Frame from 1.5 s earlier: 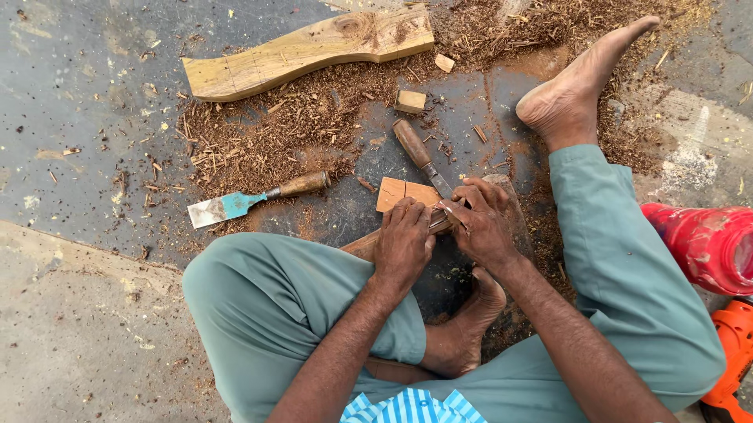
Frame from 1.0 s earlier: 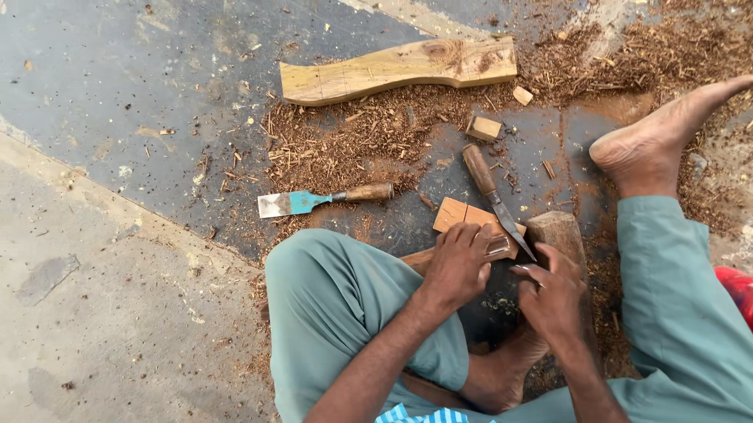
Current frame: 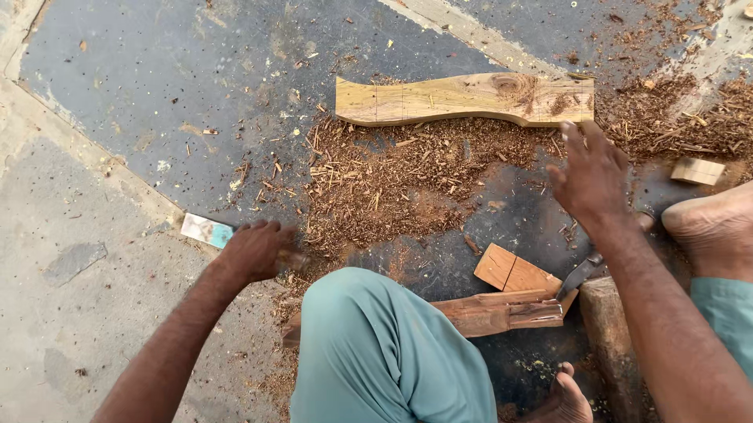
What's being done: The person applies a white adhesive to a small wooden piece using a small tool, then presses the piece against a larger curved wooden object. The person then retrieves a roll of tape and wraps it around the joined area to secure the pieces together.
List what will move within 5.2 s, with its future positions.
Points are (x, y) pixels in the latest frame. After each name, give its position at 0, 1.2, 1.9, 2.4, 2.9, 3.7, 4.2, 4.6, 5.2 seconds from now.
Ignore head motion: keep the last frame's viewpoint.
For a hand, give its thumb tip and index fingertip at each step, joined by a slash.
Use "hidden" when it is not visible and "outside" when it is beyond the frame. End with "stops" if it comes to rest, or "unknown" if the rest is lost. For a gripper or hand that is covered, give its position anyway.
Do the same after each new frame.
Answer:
chisel with turquoise blade: (235, 239) (219, 241) stops
dark-bladed chisel with brown wooden handle: (592, 261) (607, 241) stops
left hand: (275, 257)/(294, 231) (375, 198)/(369, 173) (420, 140)/(432, 119) (407, 140)/(411, 117) (435, 162)/(438, 145) (414, 159)/(424, 132) (421, 171)/(420, 159) (402, 160)/(402, 140) (669, 326)/(685, 296)
right hand: (543, 170)/(564, 116) (454, 154)/(439, 148) (459, 212)/(444, 204) (448, 156)/(438, 151) (451, 143)/(452, 129) (465, 164)/(468, 135) (446, 169)/(444, 145) (576, 156)/(587, 129) outside

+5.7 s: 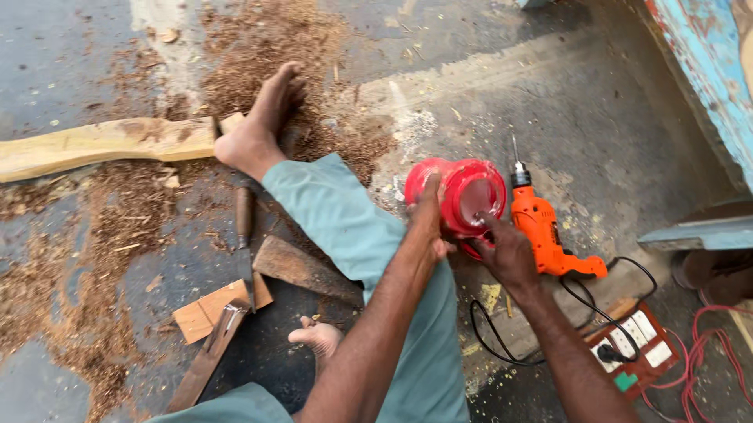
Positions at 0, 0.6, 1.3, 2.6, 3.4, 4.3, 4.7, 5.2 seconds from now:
red plastic glue jar: (456, 195) (471, 211) (443, 178) hidden hidden (162, 261) stops
left hand: (439, 175)/(438, 200) (491, 199)/(421, 197) (399, 152)/(420, 161) outside outside outside outside outside
right hand: (475, 236)/(482, 210) (489, 271)/(494, 243) (528, 219)/(506, 198) (121, 301)/(98, 282) (106, 265)/(88, 248) (105, 298)/(78, 277) (113, 297)/(98, 279) (119, 288)/(103, 270)

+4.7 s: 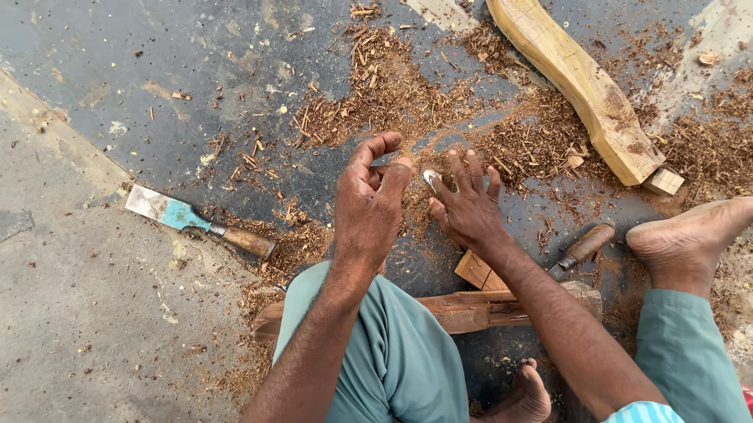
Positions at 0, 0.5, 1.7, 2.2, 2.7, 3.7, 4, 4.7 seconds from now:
long brown wooden piece with notched end: (456, 313) (456, 313) (456, 313) (456, 313) (456, 313) (495, 318) (491, 312) (491, 311)
left hand: (406, 163)/(397, 140) (408, 162)/(402, 139) (411, 162)/(404, 140) (409, 163)/(405, 140) (412, 165)/(405, 141) (479, 316)/(472, 295) (455, 328)/(460, 303) (457, 338)/(459, 313)
right hand: (433, 201)/(433, 175) (437, 197)/(437, 171) (431, 208)/(431, 179) (446, 204)/(435, 181) (440, 202)/(433, 172) (558, 353)/(533, 316) (505, 346)/(520, 317) (521, 366)/(517, 336)

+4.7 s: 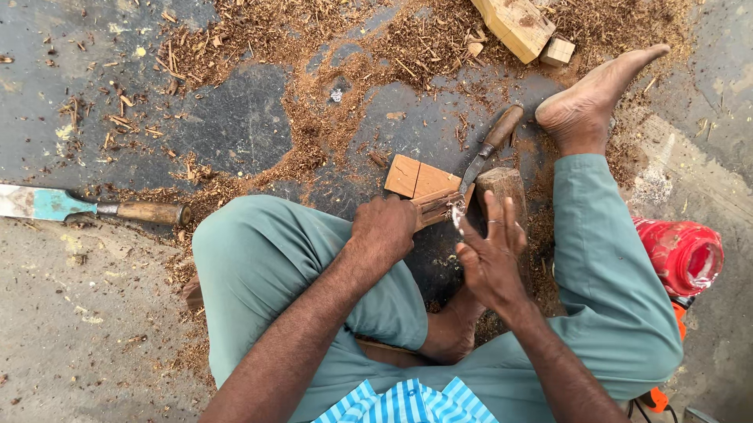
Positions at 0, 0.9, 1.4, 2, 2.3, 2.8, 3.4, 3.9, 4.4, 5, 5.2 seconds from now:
long brown wooden piece with notched end: (429, 209) (430, 212) (429, 212) (426, 212) (432, 211) (430, 212) (429, 215) (426, 213) (420, 218) (404, 221) (399, 222)
left hand: (402, 241)/(399, 219) (400, 242)/(397, 223) (400, 240)/(397, 221) (402, 241)/(402, 221) (408, 240)/(405, 223) (404, 239)/(403, 223) (395, 238)/(393, 221) (389, 232)/(387, 223) (388, 238)/(384, 223) (379, 246)/(377, 216) (378, 246)/(376, 216)
right hand: (463, 248)/(455, 223) (463, 250)/(459, 214) (477, 233)/(473, 212) (472, 209)/(470, 189) (484, 219)/(459, 179) (487, 228)/(460, 204) (475, 244)/(468, 206) (470, 254)/(454, 221) (462, 238)/(453, 217) (454, 251)/(450, 217) (451, 252)/(441, 215)

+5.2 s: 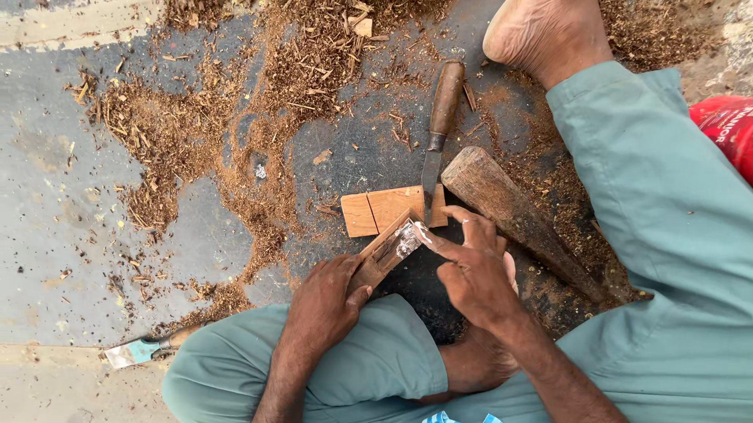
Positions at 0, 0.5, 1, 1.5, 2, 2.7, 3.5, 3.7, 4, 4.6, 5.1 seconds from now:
long brown wooden piece with notched end: (381, 254) (381, 256) (384, 252) (391, 247) (396, 242) (398, 239) (395, 240) (399, 236) (397, 233) (387, 212) (393, 212)
left hand: (365, 292)/(356, 257) (365, 293)/(356, 258) (371, 291)/(364, 253) (376, 280)/(370, 256) (375, 273)/(373, 250) (378, 270)/(371, 248) (381, 272)/(373, 251) (381, 272)/(374, 251) (393, 274)/(375, 242) (393, 253)/(350, 215) (401, 256)/(355, 215)
right hand: (448, 268)/(419, 230) (448, 259)/(421, 237) (422, 272)/(422, 233) (423, 278)/(409, 243) (445, 263)/(425, 224) (444, 274)/(426, 240) (441, 261)/(429, 225) (447, 242)/(446, 205) (514, 192)/(503, 195) (464, 246)/(443, 204) (478, 207)/(438, 188)

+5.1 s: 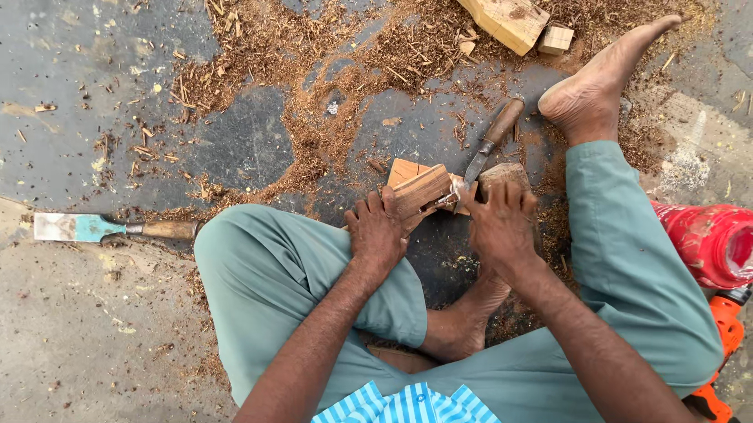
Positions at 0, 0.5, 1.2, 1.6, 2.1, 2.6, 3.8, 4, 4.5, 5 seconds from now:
long brown wooden piece with notched end: (415, 199) (414, 197) (416, 196) (414, 191) (417, 194) (417, 194) (421, 195) (421, 195) (416, 189) (429, 190)
left hand: (403, 241)/(385, 188) (403, 240)/(387, 189) (402, 240)/(386, 188) (400, 234)/(379, 185) (398, 230)/(384, 227) (403, 229)/(391, 225) (404, 229)/(395, 225) (405, 227)/(396, 222) (408, 217)/(397, 206) (410, 225)/(399, 222)
right hand: (486, 217)/(462, 191) (474, 230)/(457, 192) (475, 229)/(456, 210) (478, 240)/(474, 194) (469, 213)/(452, 178) (466, 208)/(444, 190) (445, 201)/(428, 174) (446, 195)/(419, 170) (445, 191)/(435, 179) (489, 161)/(453, 157)

